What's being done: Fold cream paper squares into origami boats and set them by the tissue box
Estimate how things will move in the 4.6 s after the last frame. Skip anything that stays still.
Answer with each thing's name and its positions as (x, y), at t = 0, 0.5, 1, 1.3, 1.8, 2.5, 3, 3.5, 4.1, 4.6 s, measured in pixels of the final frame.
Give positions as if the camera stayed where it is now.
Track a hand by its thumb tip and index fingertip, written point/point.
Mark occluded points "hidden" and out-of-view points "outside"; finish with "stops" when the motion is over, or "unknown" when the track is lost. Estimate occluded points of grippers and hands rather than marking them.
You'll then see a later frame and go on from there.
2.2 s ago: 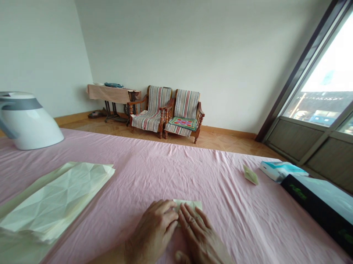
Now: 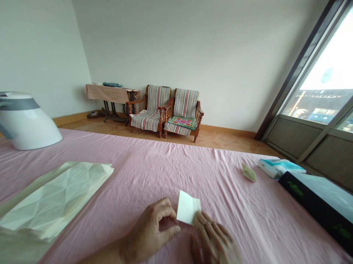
cream paper sheet: (188, 208) (187, 208) (187, 208) (188, 201) (191, 213) (188, 212) (187, 208) (187, 207) (185, 205) (183, 203)
left hand: (176, 227)/(175, 228) (179, 218)/(179, 203) (180, 218)/(181, 215) (177, 216)/(183, 217) (185, 231)/(188, 226) (187, 235)/(186, 239) (184, 237)/(190, 240) (181, 236)/(187, 237) (183, 230)/(188, 236) (180, 232)/(186, 233)
right hand: (200, 235)/(193, 218) (199, 234)/(193, 218) (201, 233)/(193, 219) (203, 224)/(201, 211) (203, 231)/(193, 228) (205, 222)/(198, 225) (201, 210)/(195, 215) (200, 213)/(196, 215) (196, 205)/(198, 211) (196, 202)/(199, 208)

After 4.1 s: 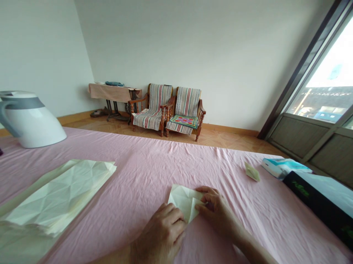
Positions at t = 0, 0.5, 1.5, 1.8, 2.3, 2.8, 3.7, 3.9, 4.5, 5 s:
left hand: (185, 228)/(190, 235) (182, 231)/(188, 231) (186, 228)/(195, 227) (187, 230)/(192, 233) (169, 223)/(186, 219) (180, 221)/(180, 230) (181, 215)/(182, 215) (182, 214)/(182, 214) (180, 201)/(183, 199) (185, 259)/(191, 217)
right hand: (198, 203)/(200, 210) (198, 201)/(201, 207) (204, 210)/(195, 201) (194, 227)/(188, 211) (195, 226)/(193, 206) (197, 227)/(188, 223) (199, 232)/(186, 226) (197, 233)/(183, 222) (193, 237)/(182, 225) (192, 242)/(183, 225)

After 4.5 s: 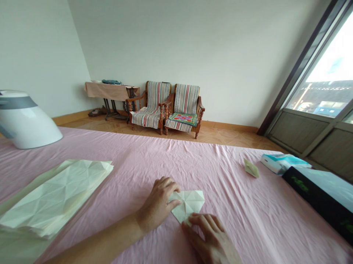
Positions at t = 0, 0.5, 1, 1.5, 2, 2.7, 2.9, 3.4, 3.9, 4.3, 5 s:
left hand: (179, 199)/(182, 197) (183, 259)/(189, 216) (179, 233)/(191, 210) (189, 255)/(196, 217) (184, 251)/(199, 217) (180, 247)/(197, 219) (180, 244)/(196, 219) (182, 247)/(193, 219) (182, 250)/(185, 207) (183, 245)/(180, 206) (169, 201)/(170, 193)
right hand: (191, 236)/(180, 224) (191, 241)/(181, 224) (190, 239)/(180, 224) (202, 229)/(188, 220) (200, 204)/(192, 188) (197, 205)/(187, 203) (197, 209)/(188, 206) (203, 219)/(190, 211) (187, 231)/(181, 203) (190, 222)/(192, 199) (201, 211)/(198, 200)

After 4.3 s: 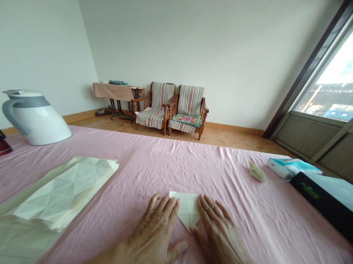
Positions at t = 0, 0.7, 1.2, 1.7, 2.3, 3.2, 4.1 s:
cream paper sheet: (188, 208) (189, 208) (189, 207) (193, 202) (190, 208) stops
left hand: (187, 246)/(184, 206) (173, 201)/(173, 193) (175, 197)/(172, 197) (178, 198)/(181, 203) (179, 209)/(181, 215) (176, 204)/(172, 209) (176, 201)/(170, 206)
right hand: (194, 223)/(196, 201) (205, 213)/(202, 202) (206, 208)/(208, 191) (215, 208)/(209, 209) (204, 215)/(196, 216) (211, 209)/(213, 219) (213, 208)/(215, 218)

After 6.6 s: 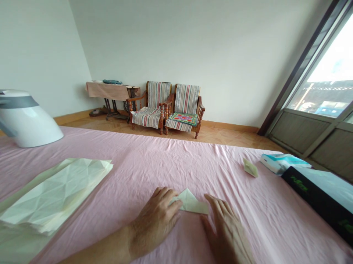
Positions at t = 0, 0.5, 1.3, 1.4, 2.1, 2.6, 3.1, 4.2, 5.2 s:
left hand: (178, 213)/(184, 210) (176, 209)/(189, 196) (184, 219)/(191, 215) (186, 224)/(193, 215) (186, 228)/(195, 213) stops
right hand: (208, 214)/(206, 197) (207, 213)/(200, 204) (201, 215)/(205, 216) (203, 213)/(206, 204) (207, 212)/(205, 207) (207, 213)/(200, 205) (209, 216)/(197, 207) (208, 220)/(196, 214) (207, 219)/(202, 220)

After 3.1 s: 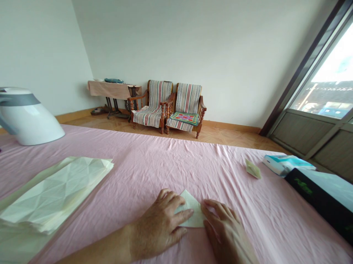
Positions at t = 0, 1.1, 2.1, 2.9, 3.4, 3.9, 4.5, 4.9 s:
left hand: (187, 230)/(196, 215) (187, 230)/(196, 214) (188, 230)/(196, 215) (176, 197)/(177, 198) (173, 207)/(171, 201) (173, 209)/(169, 203) (169, 210)/(169, 207) (171, 212)/(174, 212)
right hand: (210, 218)/(198, 209) (209, 221)/(197, 215) (209, 221)/(203, 222) (202, 222)/(196, 215) (200, 223)/(195, 218) stops

